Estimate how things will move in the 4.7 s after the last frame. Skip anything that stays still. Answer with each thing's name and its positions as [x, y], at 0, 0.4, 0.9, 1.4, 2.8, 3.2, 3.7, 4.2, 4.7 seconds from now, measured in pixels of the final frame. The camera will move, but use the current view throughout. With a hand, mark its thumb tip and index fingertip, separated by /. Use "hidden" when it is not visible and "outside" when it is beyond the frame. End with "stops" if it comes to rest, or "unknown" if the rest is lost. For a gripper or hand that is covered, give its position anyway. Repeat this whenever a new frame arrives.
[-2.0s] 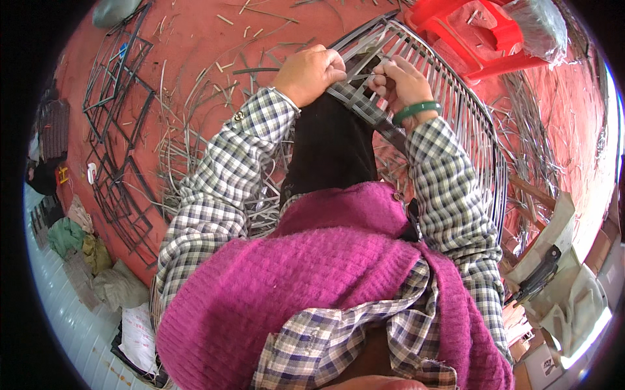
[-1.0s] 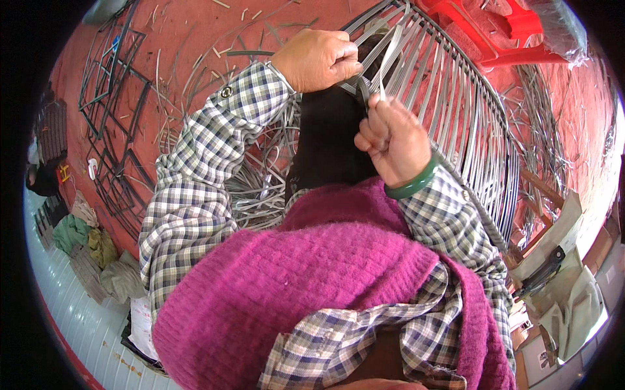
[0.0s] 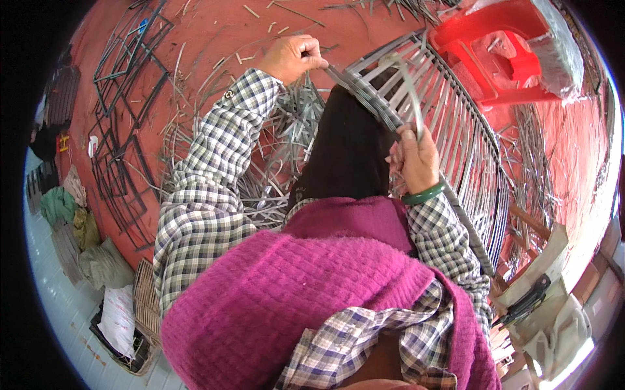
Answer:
metal frame panel strung with gray wicker: [449, 127] [465, 134] [464, 128] [466, 142] [460, 141] [464, 140] [468, 130] [464, 149] [470, 138]
long gray wicker strip: [414, 99] [434, 110] [393, 55] [412, 96] [473, 142] [461, 115] [421, 95] [438, 149] [456, 127]
left hand: [324, 63]/[309, 62] [384, 114]/[394, 106] [397, 112]/[387, 103] [395, 110]/[389, 102] [412, 135]/[400, 127] [413, 127]/[401, 123] [413, 131]/[406, 121] [406, 137]/[402, 127] [429, 157]/[426, 150]
right hand: [404, 132]/[397, 131] [429, 140]/[430, 138] [402, 88]/[406, 83] [422, 104]/[425, 94] [540, 204]/[547, 198] [455, 118]/[442, 103] [411, 113]/[413, 109] [433, 174]/[424, 173] [458, 137]/[452, 131]

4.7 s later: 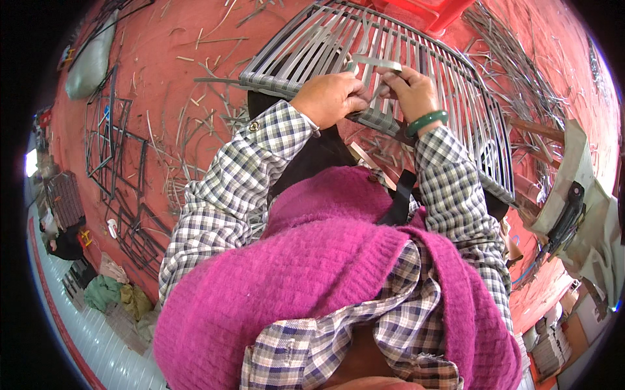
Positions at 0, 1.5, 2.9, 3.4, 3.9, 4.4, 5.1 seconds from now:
metal frame panel strung with gray wicker: [400, 66] [409, 74] [403, 80] [409, 75] stops
long gray wicker strip: [379, 63] hidden [414, 107] [457, 104] [443, 91] [443, 91] [423, 81]
left hand: [365, 107]/[362, 101] [386, 132]/[384, 127] [373, 115]/[373, 107] [407, 133]/[406, 124] [404, 136]/[399, 126] [405, 135]/[398, 123] [408, 121]/[410, 114]
right hand: [384, 72]/[377, 70] [509, 130]/[503, 127] [425, 99]/[417, 91] [441, 108]/[432, 105] [423, 94]/[418, 101] [425, 92]/[420, 97] [412, 98]/[414, 90]

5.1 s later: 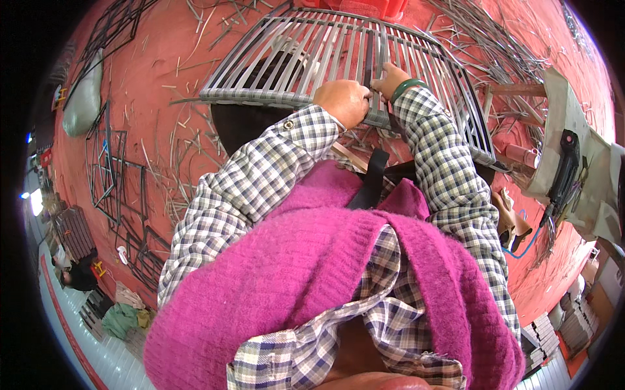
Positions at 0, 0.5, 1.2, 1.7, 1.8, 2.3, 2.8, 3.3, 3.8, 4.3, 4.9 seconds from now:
metal frame panel strung with gray wicker: [359, 58] [353, 49] [349, 53] [346, 53] [343, 53] [345, 57] [373, 66] [373, 71] [372, 68] [367, 66] [376, 69]
long gray wicker strip: [381, 63] hidden hidden hidden hidden hidden [396, 125] [419, 123] [444, 121] [397, 79] [444, 110]
left hand: [364, 102]/[368, 96] [367, 109]/[364, 108] [376, 107]/[371, 104] [378, 101]/[371, 97] [379, 99]/[374, 96] [374, 107]/[373, 101] [372, 114]/[370, 107] [376, 116]/[375, 106] [390, 128]/[390, 118] [395, 126]/[395, 116] [406, 129]/[409, 119]
right hand: [372, 83]/[375, 75] [366, 89]/[367, 91] [388, 91]/[380, 87] [384, 95]/[382, 77] [384, 93]/[381, 75] [406, 96]/[404, 92] [411, 144]/[412, 138] [521, 147]/[529, 131] [431, 116]/[422, 114] [400, 91]/[402, 81] [440, 127]/[435, 126]

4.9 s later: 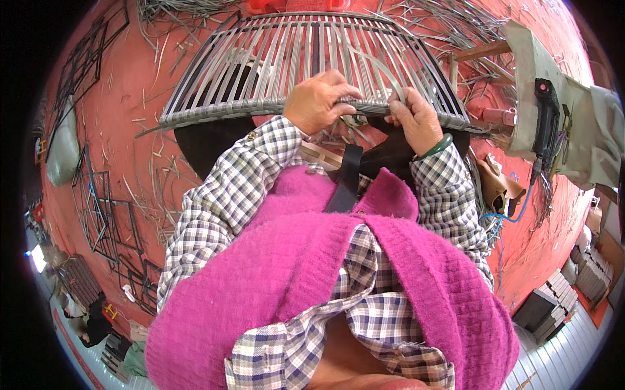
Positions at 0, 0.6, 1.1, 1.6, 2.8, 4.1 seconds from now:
metal frame panel strung with gray wicker: [312, 58] [312, 56] [314, 58] [303, 63] [306, 62] [300, 61]
long gray wicker strip: [393, 82] [449, 55] [362, 59] [404, 101] [437, 106] hidden
left hand: [356, 111]/[357, 99] [370, 113]/[362, 105] [370, 109]/[368, 91] [335, 121]/[353, 88] [372, 117]/[373, 101] [397, 120]/[394, 112]
right hand: [392, 101]/[387, 101] [402, 61]/[390, 64] [371, 72]/[372, 64] [406, 121]/[397, 127] [427, 117]/[413, 125] [392, 97]/[393, 90]

